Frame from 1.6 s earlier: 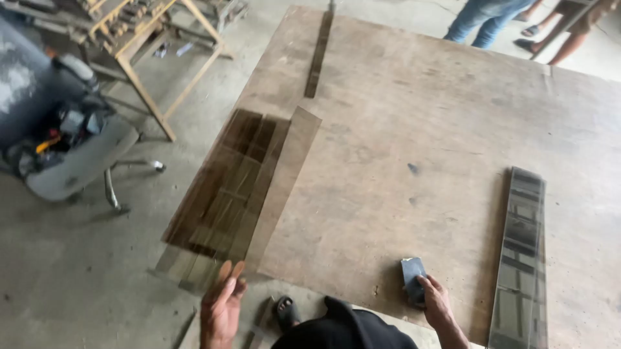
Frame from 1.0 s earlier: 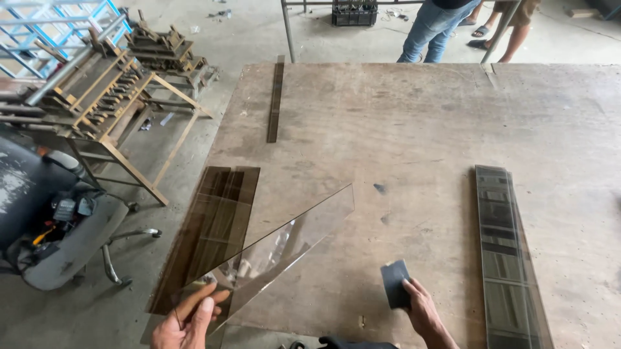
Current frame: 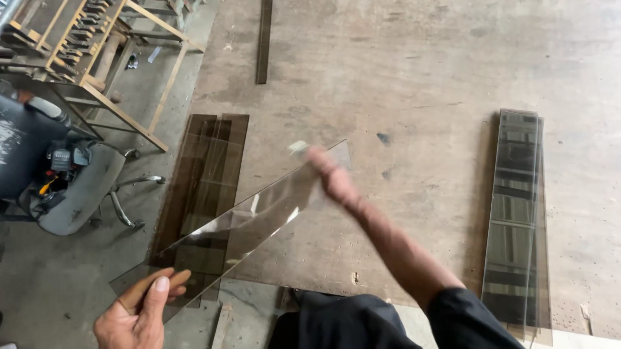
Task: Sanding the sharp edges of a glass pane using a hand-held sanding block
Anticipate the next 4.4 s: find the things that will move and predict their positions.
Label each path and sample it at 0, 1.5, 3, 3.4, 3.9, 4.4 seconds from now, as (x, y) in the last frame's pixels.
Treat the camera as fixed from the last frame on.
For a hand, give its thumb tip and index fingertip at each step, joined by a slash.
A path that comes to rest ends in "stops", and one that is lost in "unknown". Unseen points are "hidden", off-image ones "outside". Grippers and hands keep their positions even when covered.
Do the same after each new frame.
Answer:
sanding block with grey sandpaper: (304, 152) (245, 212) (359, 161) (317, 194) (288, 210) (228, 258)
long tinted glass pane: (243, 225) (223, 250) (271, 221) (276, 223) (258, 246) (254, 253)
left hand: (162, 276)/(175, 274) (174, 284)/(183, 283) (170, 264)/(179, 242) (179, 265)/(187, 244) (184, 295)/(187, 283) (176, 304)/(182, 291)
right hand: (310, 166)/(298, 152) (253, 226)/(236, 218) (365, 172)/(350, 165) (342, 202)/(327, 192) (308, 229)/(286, 219) (258, 271)/(241, 258)

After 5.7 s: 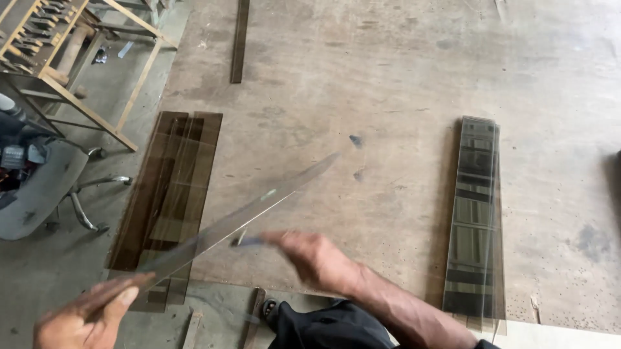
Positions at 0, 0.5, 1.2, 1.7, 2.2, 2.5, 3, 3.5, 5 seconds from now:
sanding block with grey sandpaper: (249, 241) (356, 246) (342, 210) (169, 226) (265, 154) (112, 278) (123, 262) outside (260, 200)
long tinted glass pane: (233, 223) (224, 149) (229, 176) (179, 253) (174, 258) (182, 248) (162, 267) (152, 279) (196, 259)
left hand: (135, 291)/(140, 273) (144, 106)/(76, 15) (183, 179)/(171, 167) (76, 324)/(87, 317) (76, 335)/(87, 327) (99, 327)/(98, 319) (99, 328)/(105, 321) (89, 343)/outside outside/(95, 344)
right hand: (286, 240)/(261, 228) (363, 244)/(358, 246) (350, 205)/(346, 212) (201, 232)/(179, 217) (273, 162)/(264, 153) (145, 273)/(119, 262) (135, 281)/(108, 273) outside (282, 200)/(264, 193)

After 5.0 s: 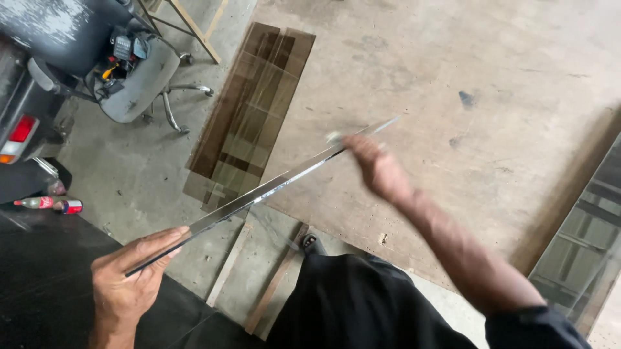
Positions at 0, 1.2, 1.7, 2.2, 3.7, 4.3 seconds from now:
sanding block with grey sandpaper: (340, 141) (211, 214) (410, 152) (408, 197) (354, 87) (369, 120)
long tinted glass pane: (272, 186) (279, 186) (251, 134) (348, 71) (216, 177) (207, 184)
left hand: (162, 251)/(179, 236) (178, 244)/(176, 232) (129, 133)/(51, 36) (313, 15)/(178, 31) (118, 226)/(114, 215) (110, 235)/(114, 225)
right hand: (364, 146)/(346, 134) (248, 215)/(220, 207) (424, 146)/(414, 147) (419, 199)/(409, 194) (363, 98)/(356, 88) (379, 129)/(366, 112)

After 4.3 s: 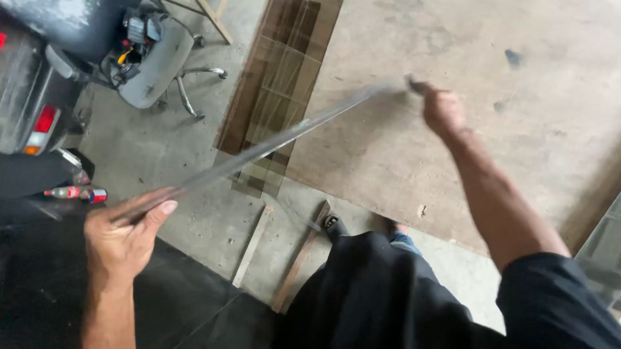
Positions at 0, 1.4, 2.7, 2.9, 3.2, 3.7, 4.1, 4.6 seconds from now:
sanding block with grey sandpaper: (415, 86) outside (455, 269) (440, 250) (442, 206) (298, 114) (403, 36) (414, 36)
long tinted glass pane: (262, 150) outside hidden hidden hidden hidden hidden hidden
long tinted glass pane: hidden (304, 97) (304, 97) (309, 96) (301, 86) (350, 118) (347, 110) (342, 115)
left hand: (172, 201)/(174, 191) (581, 244)/(590, 244) (274, 187)/(284, 187) (281, 179)/(287, 183) (263, 165)/(272, 159) (266, 179)/(272, 168) (256, 170)/(261, 164) (254, 167)/(261, 160)
right hand: (427, 96)/(412, 78) outside (462, 270)/(463, 266) (448, 250)/(452, 244) (452, 208)/(450, 216) (327, 140)/(313, 114) (413, 78)/(403, 53) (424, 63)/(410, 41)

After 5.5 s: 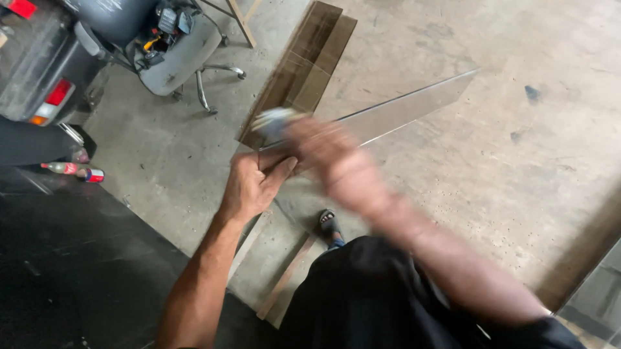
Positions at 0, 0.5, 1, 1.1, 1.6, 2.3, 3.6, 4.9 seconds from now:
sanding block with grey sandpaper: (278, 125) (323, 134) (385, 113) (463, 95) (474, 92) (443, 95) (524, 104) (488, 153)
long tinted glass pane: (374, 121) (378, 133) (374, 134) (376, 135) (384, 135) (374, 130) (370, 122) (377, 30)
left hand: (294, 157)/(302, 153) (298, 161)/(299, 159) (290, 164)/(308, 154) (291, 166)/(307, 156) (300, 165)/(312, 160) (288, 161)/(300, 151) (283, 158)/(287, 146) outside
right hand: (319, 149)/(300, 130) (338, 163)/(315, 146) (418, 136)/(403, 118) (465, 116)/(457, 100) (481, 109)/(473, 95) (459, 123)/(445, 103) (535, 121)/(529, 103) (494, 161)/(492, 157)

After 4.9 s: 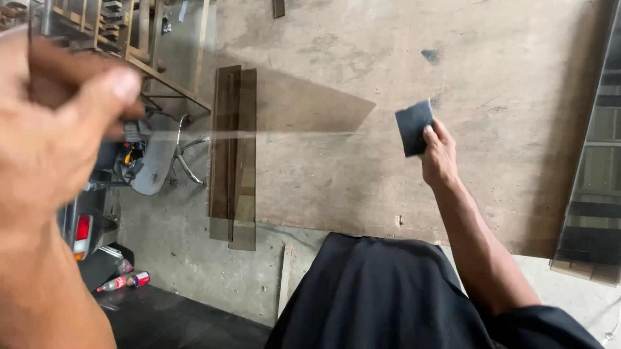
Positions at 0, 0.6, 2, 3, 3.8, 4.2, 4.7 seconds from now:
sanding block with grey sandpaper: (415, 128) (318, 98) (164, 207) (250, 186) (340, 131) (336, 138) (279, 189)
long tinted glass pane: (233, 97) (228, 198) (200, 215) (224, 216) (255, 206) (263, 215) (242, 236)
left hand: (130, 69)/(114, 72) (146, 258)/(150, 240) (158, 254)/(164, 243) (158, 266)/(161, 258) (160, 280)/(165, 268) (177, 296)/(177, 282) (180, 293)/(183, 288)
right hand: (423, 133)/(421, 130) (314, 113)/(308, 103) (189, 221)/(168, 212) (284, 194)/(264, 182) (360, 126)/(340, 125) (351, 152)/(319, 148) (291, 207)/(269, 195)

